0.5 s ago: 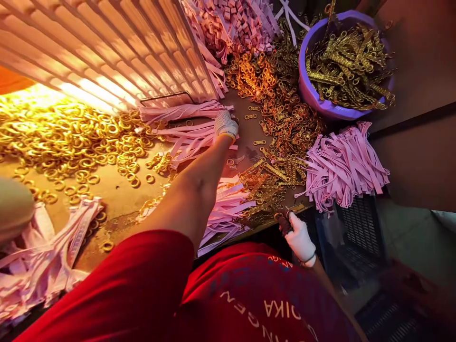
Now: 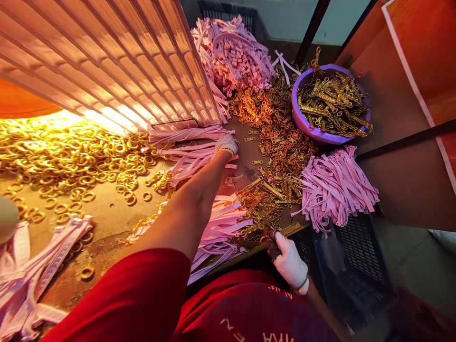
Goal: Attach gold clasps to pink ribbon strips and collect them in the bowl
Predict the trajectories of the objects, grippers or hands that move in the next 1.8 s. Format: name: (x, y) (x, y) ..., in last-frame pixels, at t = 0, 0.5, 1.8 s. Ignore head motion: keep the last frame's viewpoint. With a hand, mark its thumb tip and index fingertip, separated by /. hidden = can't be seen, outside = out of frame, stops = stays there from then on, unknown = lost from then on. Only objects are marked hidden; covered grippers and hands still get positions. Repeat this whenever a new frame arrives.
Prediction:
dark-handled pliers: (271, 242) (263, 244) (221, 253)
right hand: (269, 244)/(263, 238) (259, 241)/(253, 235) (241, 254)/(235, 244)

